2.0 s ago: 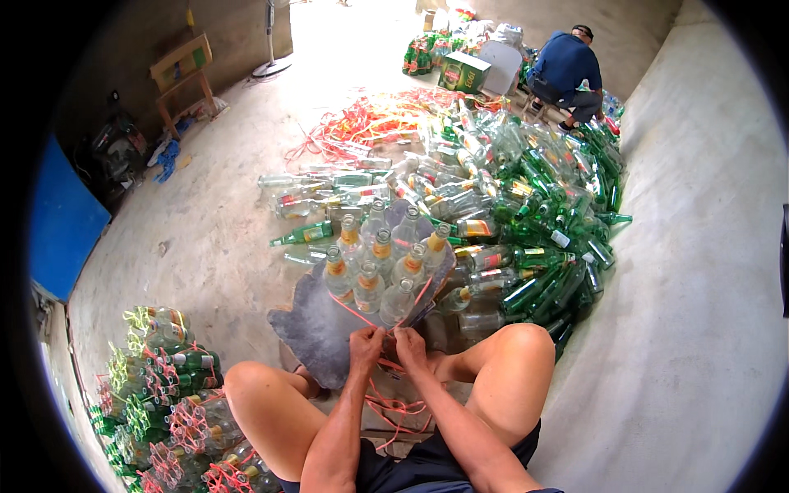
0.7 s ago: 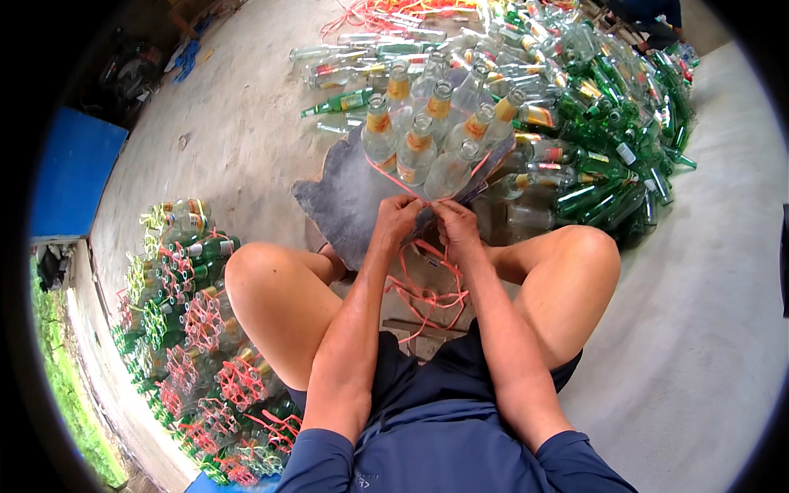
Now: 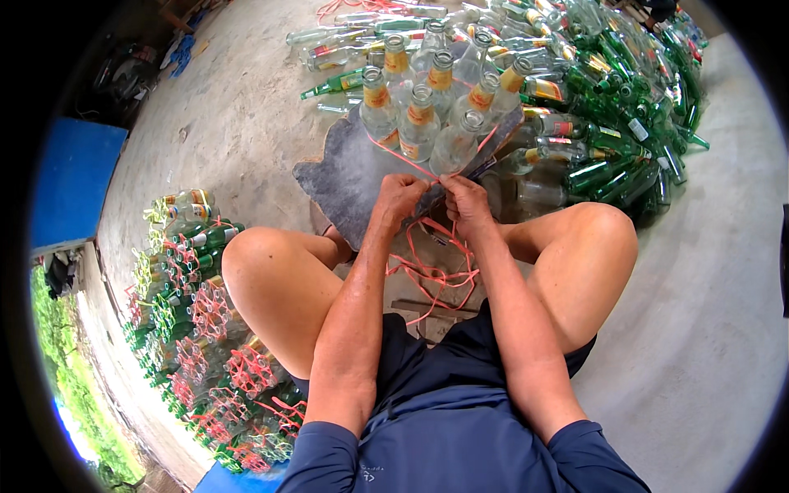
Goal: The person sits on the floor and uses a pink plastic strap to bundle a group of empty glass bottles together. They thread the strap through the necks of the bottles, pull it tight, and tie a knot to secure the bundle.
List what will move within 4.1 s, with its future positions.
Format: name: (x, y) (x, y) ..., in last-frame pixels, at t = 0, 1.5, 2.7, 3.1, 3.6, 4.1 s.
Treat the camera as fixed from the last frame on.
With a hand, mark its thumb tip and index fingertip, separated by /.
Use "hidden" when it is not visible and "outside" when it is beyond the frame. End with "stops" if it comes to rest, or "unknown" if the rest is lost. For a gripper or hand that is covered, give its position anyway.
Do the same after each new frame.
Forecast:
left hand: (430, 182)/(426, 195) (434, 186)/(432, 176) stops

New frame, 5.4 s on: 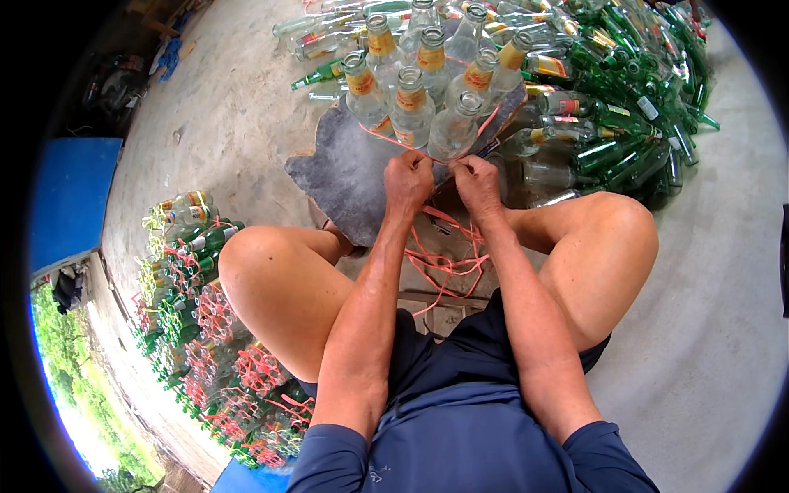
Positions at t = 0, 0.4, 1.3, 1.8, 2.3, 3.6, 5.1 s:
right hand: (452, 164)/(450, 165) (453, 164)/(452, 167) (453, 164)/(453, 166) (447, 170)/(441, 174) (435, 179)/(434, 185) (458, 164)/(455, 170) (451, 168)/(441, 175)

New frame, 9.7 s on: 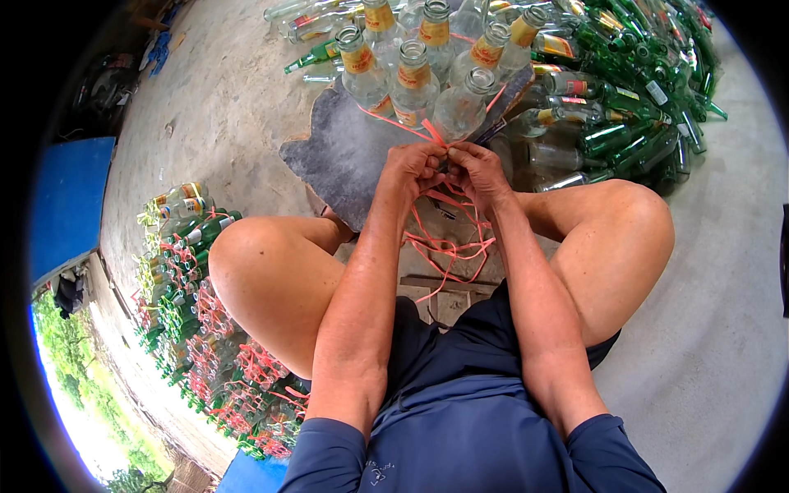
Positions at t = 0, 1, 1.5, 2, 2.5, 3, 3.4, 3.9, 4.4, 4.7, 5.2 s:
pink plastic strap: (444, 145) (446, 148) (446, 146) (445, 146) (447, 146) (446, 144) (446, 143) (441, 145) (423, 187) stops
left hand: (441, 148)/(440, 150) (444, 149)/(444, 156) (445, 148)/(445, 154) (448, 147)/(447, 152) (442, 147)/(442, 152) (438, 138)/(436, 146) (436, 135)/(435, 146) (427, 140)/(430, 150) (404, 110)/(380, 88) (423, 72)/(409, 56) (436, 76)/(423, 66)
right hand: (452, 150)/(448, 147) (450, 151)/(446, 156) (452, 147)/(448, 152) (452, 148)/(448, 150) (453, 145)/(453, 151) (456, 143)/(456, 147) (456, 143)/(455, 147) (464, 153)/(466, 160) (558, 123)/(549, 127) (656, 5)/(638, 4) outside

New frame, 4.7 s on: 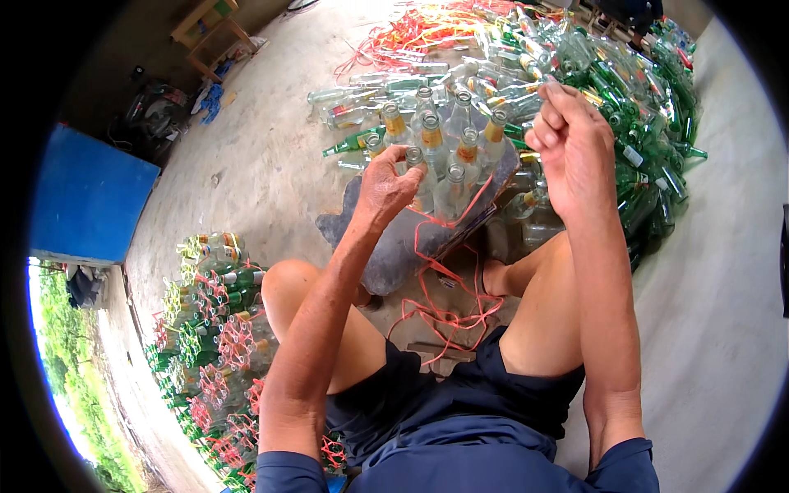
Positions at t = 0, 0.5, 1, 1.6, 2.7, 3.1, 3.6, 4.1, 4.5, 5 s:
left hand: (425, 167)/(416, 154) (434, 170)/(426, 162) (437, 171)/(427, 164) (437, 172)/(424, 162) (430, 179)/(420, 173) (427, 179)/(418, 174) (427, 182)/(420, 175) stops
right hand: (554, 87)/(543, 93) (480, 71)/(476, 80) (475, 68)/(474, 78) (475, 77)/(476, 86) (464, 104)/(476, 89) (461, 108)/(471, 91) (455, 114)/(472, 98) (461, 114)/(476, 100) stops

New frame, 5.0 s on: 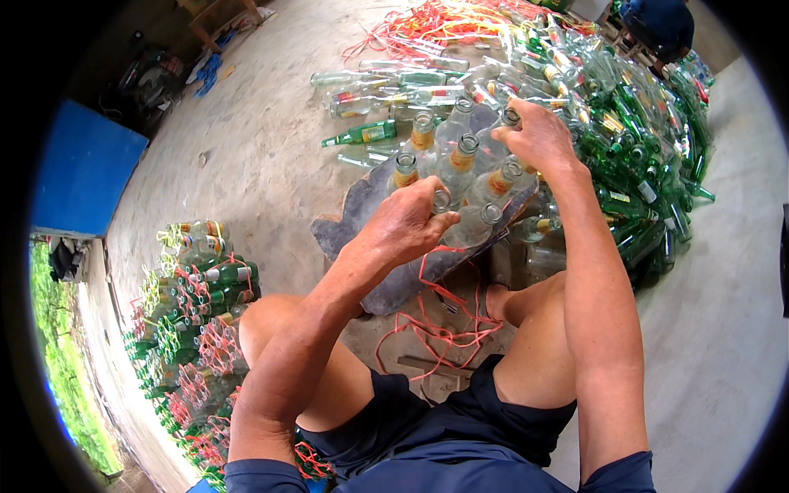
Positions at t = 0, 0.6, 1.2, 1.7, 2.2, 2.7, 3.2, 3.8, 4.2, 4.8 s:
right hand: (499, 134)/(512, 116) (458, 146)/(478, 129) (467, 152)/(472, 144) (467, 149)/(478, 140) (471, 145)/(481, 131) (475, 145)/(483, 124) (482, 147)/(488, 131) (480, 146)/(493, 140) (479, 145)/(490, 137) (484, 146)/(497, 139)

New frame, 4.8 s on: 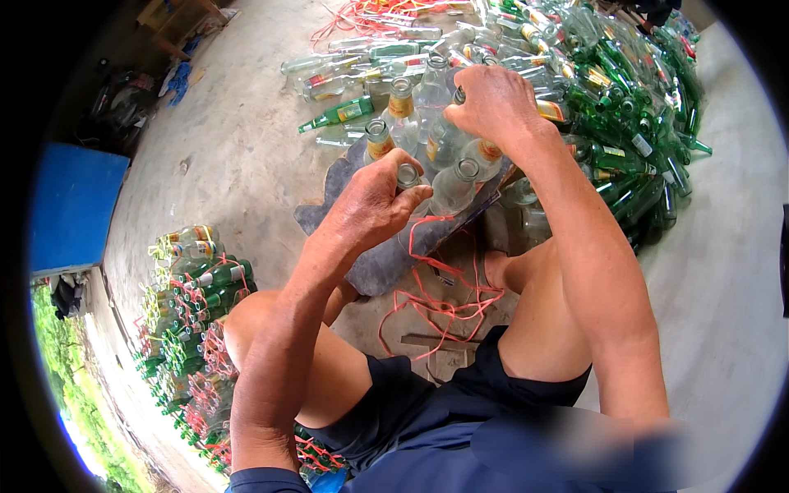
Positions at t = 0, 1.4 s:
right hand: (461, 105)/(474, 97) (499, 73)/(516, 69)

